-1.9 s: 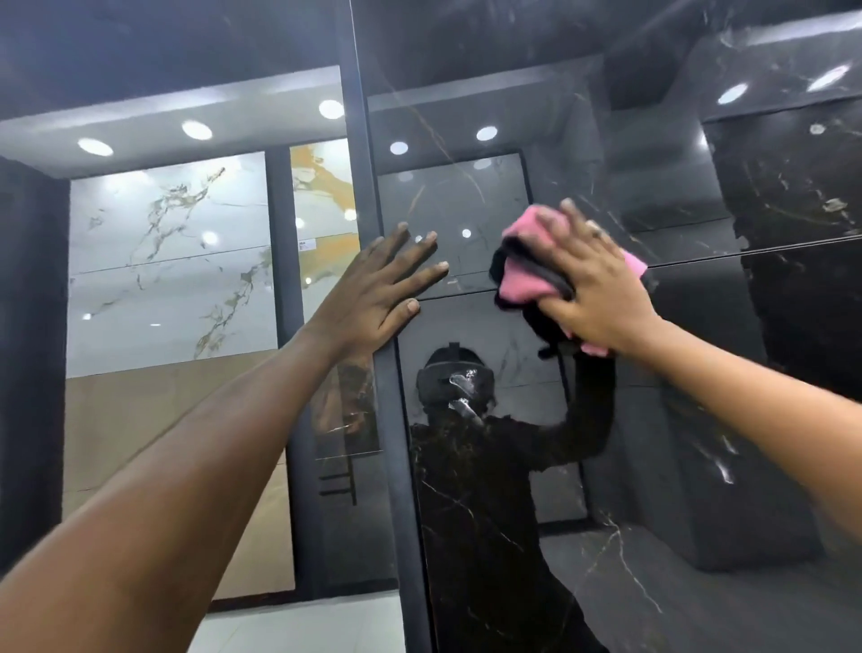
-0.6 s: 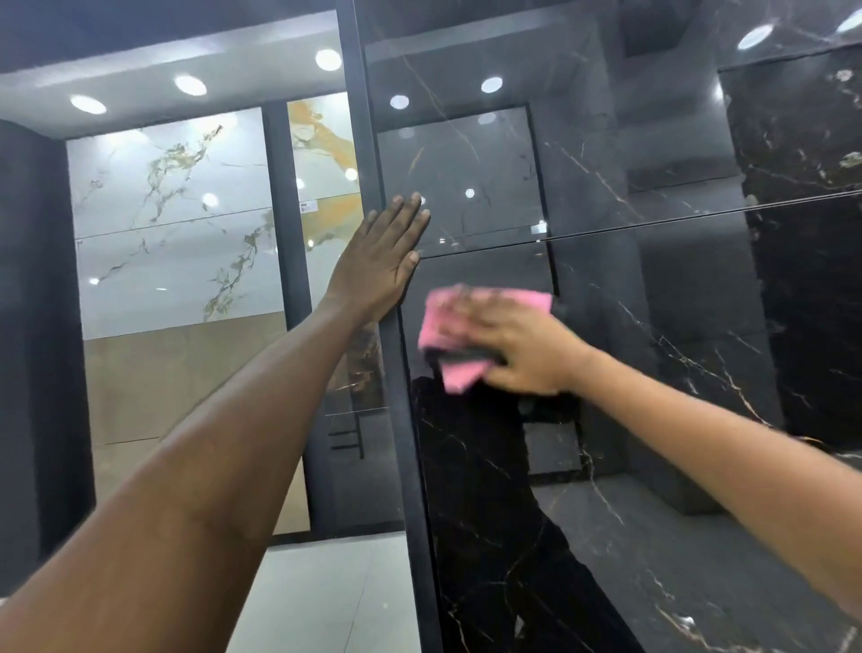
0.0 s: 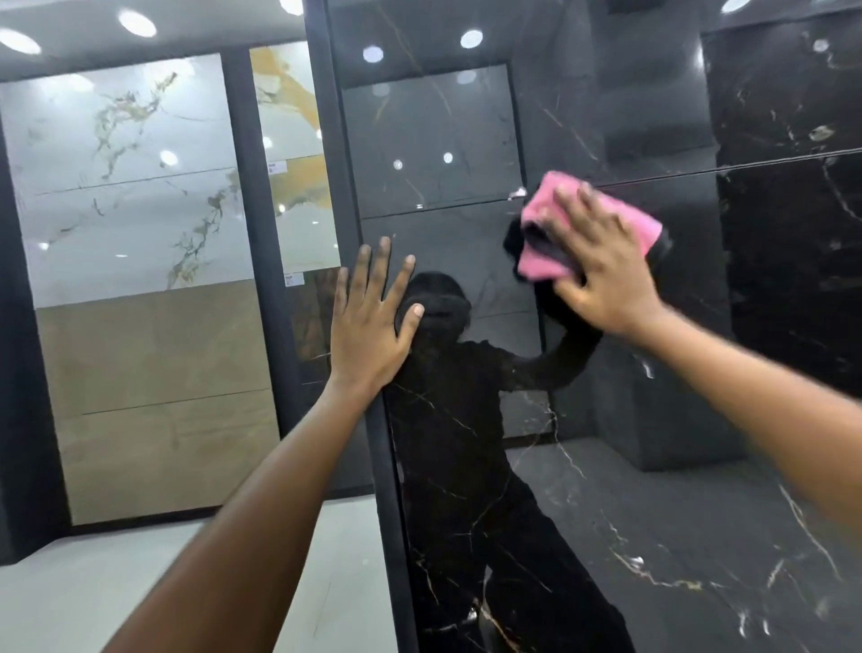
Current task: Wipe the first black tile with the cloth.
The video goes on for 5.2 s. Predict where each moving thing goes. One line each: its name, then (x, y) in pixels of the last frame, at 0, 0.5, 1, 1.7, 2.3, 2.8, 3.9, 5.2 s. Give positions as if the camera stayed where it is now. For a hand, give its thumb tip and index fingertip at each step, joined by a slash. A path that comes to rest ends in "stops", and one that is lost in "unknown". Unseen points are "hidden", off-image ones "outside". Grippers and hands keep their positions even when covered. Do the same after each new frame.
pink and black cleaning cloth: (582, 232) (555, 283) (544, 368) (506, 339) (498, 191) (478, 269) (491, 298) (576, 308)
left hand: (413, 303)/(403, 253) (411, 308)/(399, 259) (408, 321)/(398, 273) (411, 336)/(399, 287) (385, 224)/(385, 179) (386, 226)/(388, 180) (406, 305)/(385, 255) (415, 313)/(390, 260)
right hand: (553, 276)/(540, 212) (515, 353)/(507, 282) (523, 414)/(507, 345) (513, 337)/(481, 289) (471, 263)/(443, 207) (465, 313)/(438, 251) (512, 295)/(473, 245) (548, 341)/(549, 274)

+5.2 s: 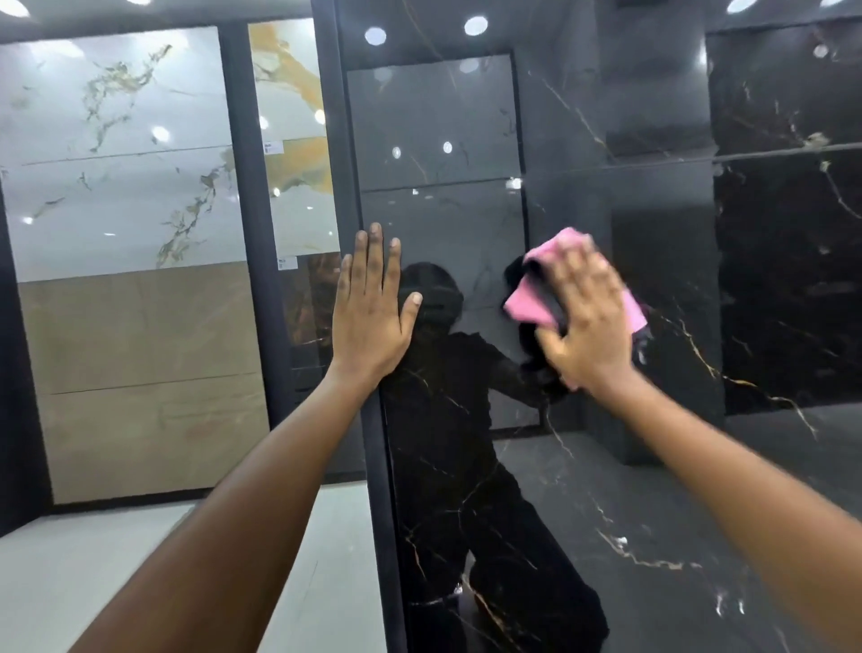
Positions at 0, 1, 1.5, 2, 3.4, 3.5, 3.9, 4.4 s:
pink and black cleaning cloth: (572, 289) (589, 361) (585, 385) (506, 510) outside outside outside outside
left hand: (412, 289)/(388, 235) (426, 385)/(419, 338) (425, 390)/(418, 343) (429, 469)/(416, 424) (456, 620)/(450, 572) (454, 620)/(449, 571) (449, 617)/(443, 571) (479, 637)/(468, 591)
right hand: (544, 322)/(547, 255) (568, 377)/(564, 325) (550, 421)/(543, 369) (477, 538)/(469, 500) outside outside outside outside/(688, 651)

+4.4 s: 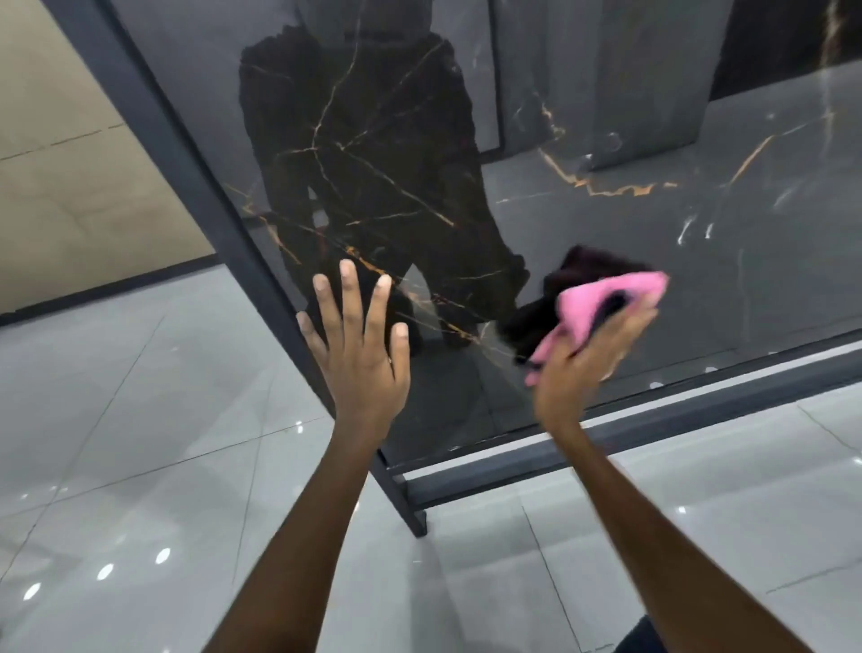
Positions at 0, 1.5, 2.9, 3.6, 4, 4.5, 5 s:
pink and black cleaning cloth: (597, 316) (520, 335) (423, 108) hidden hidden hidden outside
left hand: (385, 315)/(364, 270) (389, 328)/(371, 289) (253, 27)/outside outside outside outside outside
right hand: (574, 324)/(631, 285) (492, 360)/(493, 312) (409, 134)/(352, 59) unknown

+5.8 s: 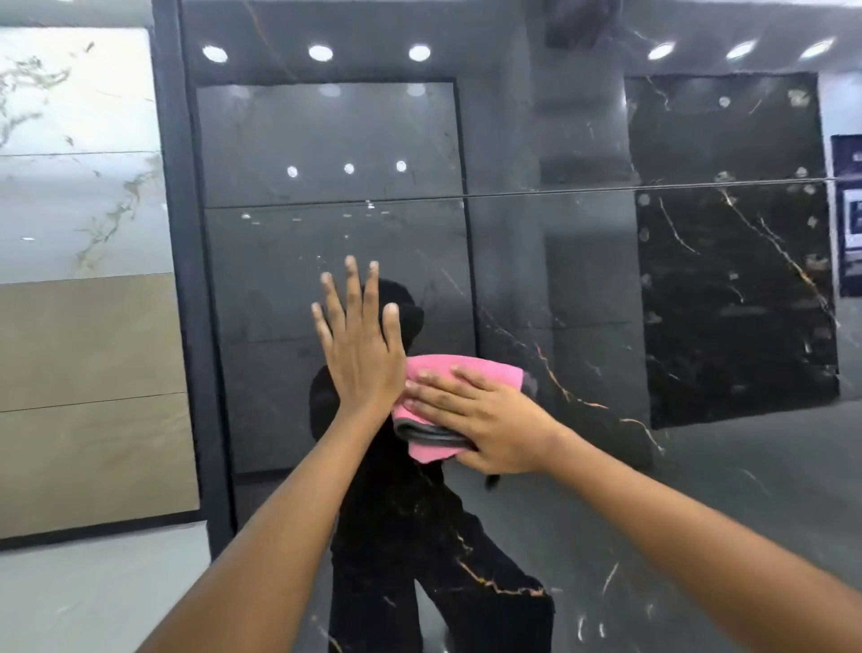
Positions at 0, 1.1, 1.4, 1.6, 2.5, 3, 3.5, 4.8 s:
pink and black cleaning cloth: (455, 403) (547, 304) (515, 440) (539, 356) (485, 573) (528, 549) (540, 495) outside
left hand: (391, 303)/(365, 261) (391, 319)/(359, 277) (394, 323)/(364, 282) (393, 323)/(363, 282) (379, 469)/(350, 430) (380, 471)/(351, 435) (427, 580)/(401, 539) outside/(419, 617)
right hand: (455, 440)/(414, 393) (542, 317)/(519, 263) (504, 473)/(469, 430) (518, 382)/(498, 338) (490, 600)/(448, 565) (505, 583)/(485, 528) (518, 547)/(510, 496) outside

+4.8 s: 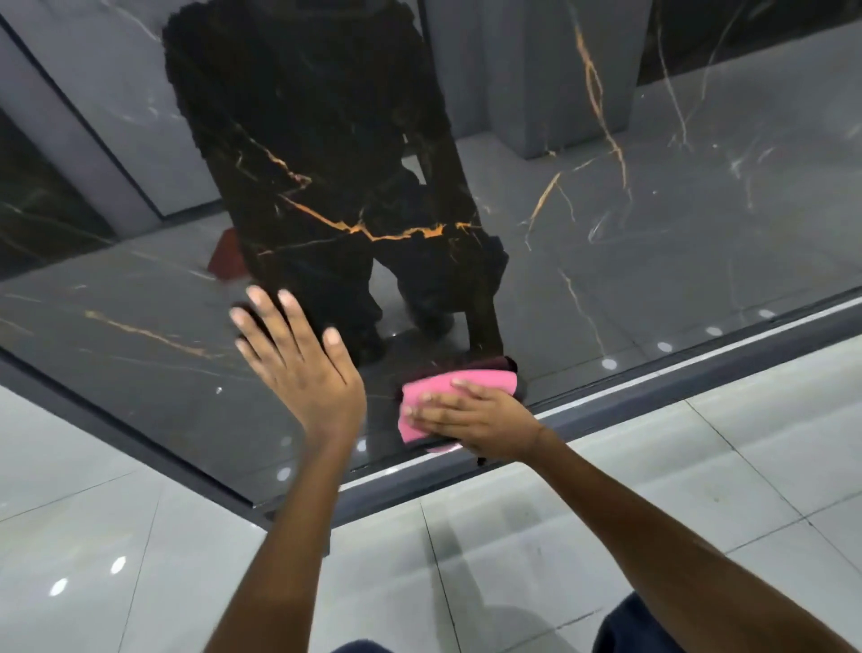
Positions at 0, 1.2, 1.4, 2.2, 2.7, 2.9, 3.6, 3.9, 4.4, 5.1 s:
pink and black cleaning cloth: (455, 404) (595, 364) (524, 356) (645, 113) outside (498, 213) outside outside hidden hidden
left hand: (321, 327)/(273, 290) (363, 381)/(324, 358) (363, 379)/(324, 354) (326, 181)/(255, 116) (352, 194)/(269, 130) (352, 181)/(279, 111) unknown
right hand: (448, 414)/(406, 399) (592, 356)/(643, 362) (498, 362)/(575, 339) (595, 139)/(650, 39) (549, 45)/outside (487, 232)/(429, 176) unknown

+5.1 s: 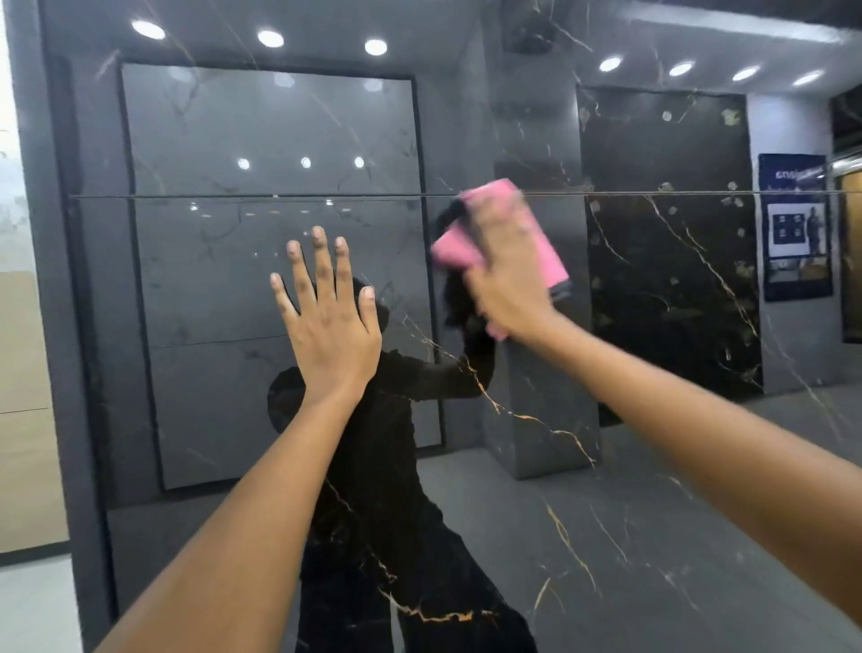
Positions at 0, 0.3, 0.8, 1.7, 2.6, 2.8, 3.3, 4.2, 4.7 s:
pink and black cleaning cloth: (501, 249) (582, 213) (596, 271) (570, 324) (588, 315) (694, 228) (677, 233) (639, 377) (610, 432)
left hand: (360, 286)/(326, 239) (359, 288)/(325, 240) (360, 287)/(326, 240) (359, 287)/(327, 240) (487, 316)/(463, 274) (485, 317)/(461, 275) (485, 322)/(461, 280) (500, 456)/(478, 414) (496, 471)/(479, 428)
right hand: (471, 277)/(457, 218) (577, 213)/(588, 169) (570, 279)/(581, 232) (577, 337)/(562, 286) (595, 318)/(568, 275) (653, 228)/(659, 183) (657, 239)/(668, 185) (636, 385)/(611, 340) (608, 454)/(572, 416)

